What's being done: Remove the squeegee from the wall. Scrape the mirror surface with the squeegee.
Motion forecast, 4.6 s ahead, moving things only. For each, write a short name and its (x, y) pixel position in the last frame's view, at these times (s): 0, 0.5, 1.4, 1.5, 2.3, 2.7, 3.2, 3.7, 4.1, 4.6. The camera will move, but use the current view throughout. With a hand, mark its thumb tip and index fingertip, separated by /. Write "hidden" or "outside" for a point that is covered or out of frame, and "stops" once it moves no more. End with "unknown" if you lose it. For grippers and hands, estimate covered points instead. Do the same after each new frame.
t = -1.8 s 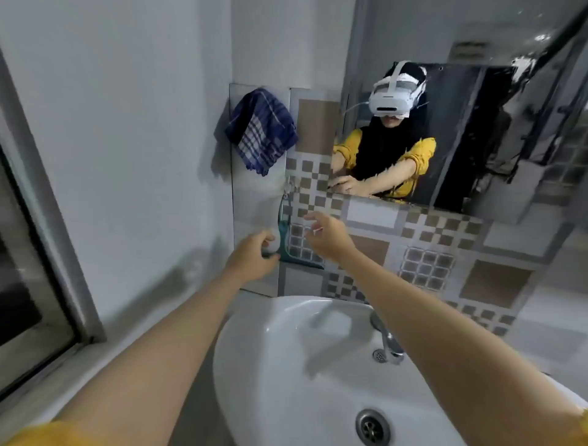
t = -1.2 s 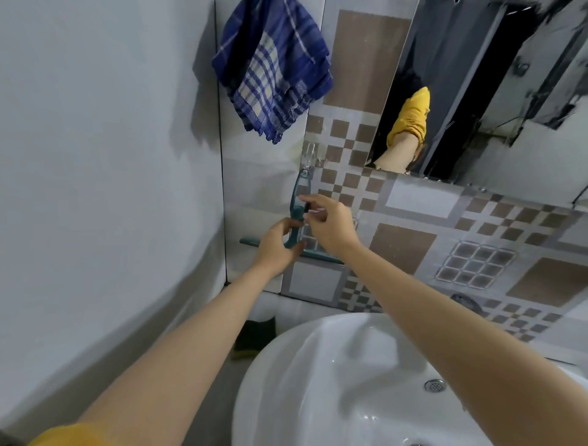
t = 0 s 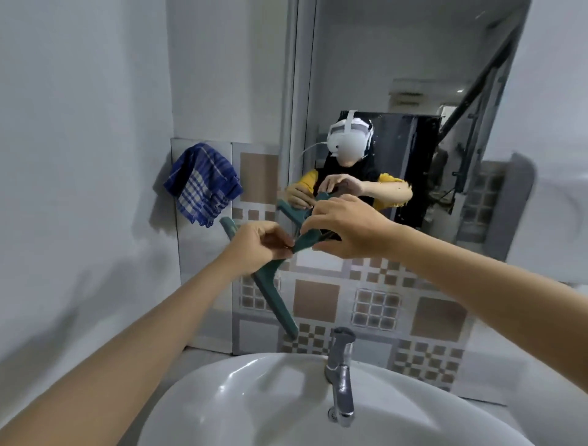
teal squeegee: (287, 252) (375, 155) outside outside outside outside outside outside outside outside
left hand: (291, 256)/(293, 245) (343, 147)/(335, 133) (303, 140)/(298, 75) (299, 136)/(298, 79) (298, 137)/(295, 80) (297, 138)/(294, 83) (297, 138)/(293, 84) (296, 139)/(292, 85) (296, 138)/(292, 86) (298, 131)/(292, 83)
right hand: (313, 247)/(303, 232) (415, 161)/(408, 147) outside outside outside outside outside outside outside outside

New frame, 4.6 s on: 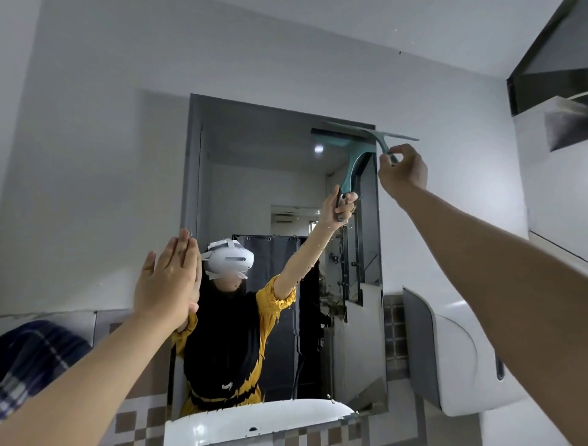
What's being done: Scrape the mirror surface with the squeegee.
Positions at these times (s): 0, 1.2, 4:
teal squeegee: (382, 143) (341, 197) (351, 279)
left hand: (198, 286)/(190, 235) (199, 305)/(184, 242) (179, 349)/(174, 293)
right hand: (388, 154)/(389, 150) (334, 213)/(351, 197) (357, 306)/(360, 294)

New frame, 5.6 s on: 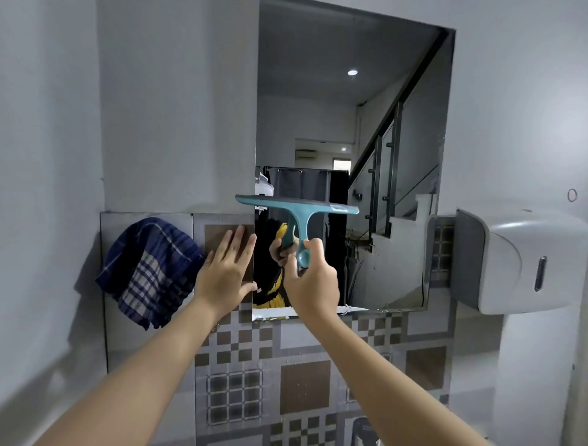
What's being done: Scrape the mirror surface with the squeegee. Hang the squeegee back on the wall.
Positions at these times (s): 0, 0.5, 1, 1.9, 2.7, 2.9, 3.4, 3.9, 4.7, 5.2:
teal squeegee: (301, 223) (326, 229) (389, 243) (402, 285) (326, 311) (312, 313) (286, 324) (290, 346) (287, 391) (277, 404)
left hand: (253, 292)/(250, 237) (253, 293)/(248, 246) (253, 305)/(251, 251) (253, 301)/(252, 250) (255, 304)/(252, 254) (247, 310)/(247, 260) (225, 324)/(227, 270) (207, 321)/(222, 272) (309, 396)/(318, 363) (292, 399)/(293, 386)
right hand: (293, 255)/(301, 245) (337, 258)/(340, 239) (408, 270)/(408, 253) (400, 311)/(406, 305) (313, 318)/(321, 320) (296, 317)/(304, 320) (268, 346)/(277, 344) (276, 377)/(285, 371) (314, 435)/(306, 397) (319, 383)/(310, 341)

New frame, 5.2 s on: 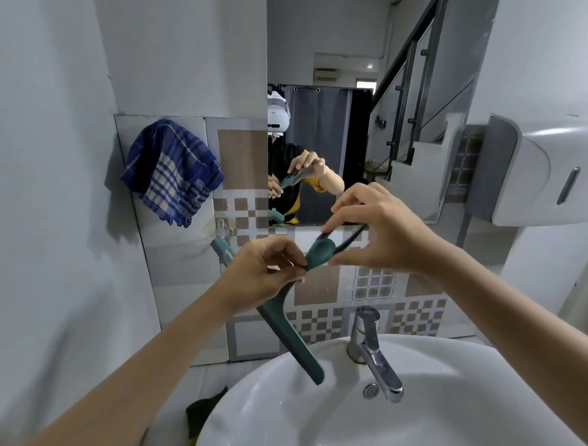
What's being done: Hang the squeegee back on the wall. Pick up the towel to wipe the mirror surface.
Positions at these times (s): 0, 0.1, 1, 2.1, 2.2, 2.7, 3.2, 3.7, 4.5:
teal squeegee: (289, 280) (280, 274) (219, 299) (225, 292) stops
blue plaid towel: (172, 171) (172, 171) (172, 171) (174, 172) (175, 172) (179, 159) (210, 157) (250, 171) (340, 182)
left hand: (303, 276)/(303, 265) (291, 269)/(290, 258) (221, 290)/(214, 289) (147, 155)/(149, 145) (151, 158)/(157, 152) (134, 154)/(148, 137) (182, 123)/(193, 96) (255, 103)/(253, 77) (316, 120)/(326, 103)
right hand: (326, 261)/(320, 229) (311, 249)/(308, 206) (229, 272)/(227, 237) (194, 157)/(190, 139) (186, 153)/(184, 134) (190, 126)/(179, 108) (238, 104)/(232, 89) (272, 119)/(256, 101) (349, 140)/(357, 113)

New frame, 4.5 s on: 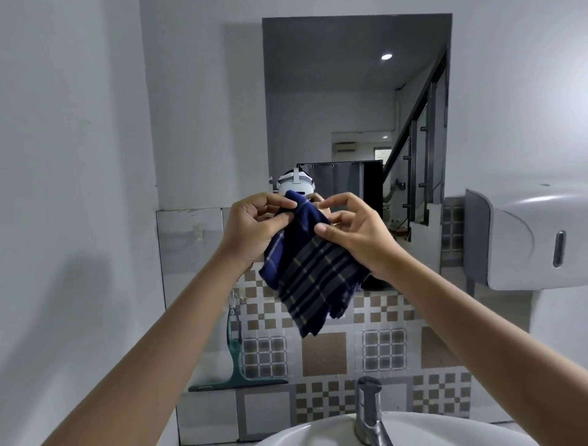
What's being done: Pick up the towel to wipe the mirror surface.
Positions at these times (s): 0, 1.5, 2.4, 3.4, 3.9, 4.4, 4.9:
blue plaid towel: (311, 262) (402, 55) (327, 46) (432, 48) (370, 84) (287, 92) (364, 108)
left hand: (292, 216)/(295, 207) (310, 146)/(287, 120) (288, 190)/(271, 123) (294, 189)/(272, 122) (288, 195)/(272, 134) (282, 212)/(271, 146) (276, 211)/(271, 146)
right hand: (314, 231)/(320, 211) (385, 27)/(385, 27) (296, 41)/(312, 15) (404, 44)/(415, 23) (339, 76)/(357, 55) (269, 121)/(262, 99) (341, 133)/(339, 109)

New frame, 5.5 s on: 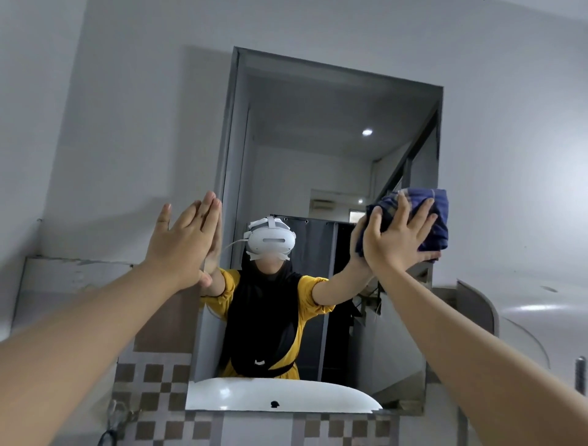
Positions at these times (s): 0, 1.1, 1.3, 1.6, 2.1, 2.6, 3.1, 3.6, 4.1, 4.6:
blue plaid towel: (409, 223) (283, 212) (344, 213) (417, 242) (352, 267) (253, 236) (333, 267) (408, 310) (282, 284) (256, 302)
left hand: (220, 280)/(217, 194) (205, 344)/(211, 255) (205, 343)/(209, 256) (206, 343)/(207, 258) (199, 346)/(204, 277) (198, 373)/(198, 292) (199, 370)/(201, 289) (197, 363)/(198, 294) (188, 396)/(189, 326) (189, 409)/(190, 334)
right hand: (376, 211)/(397, 194) (269, 252)/(256, 219) (321, 248)/(316, 215) (385, 249)/(399, 221) (310, 259)/(336, 238) (219, 273)/(218, 241) (309, 304)/(305, 269) (374, 304)/(399, 283) (240, 298)/(256, 266) (238, 340)/(227, 306)

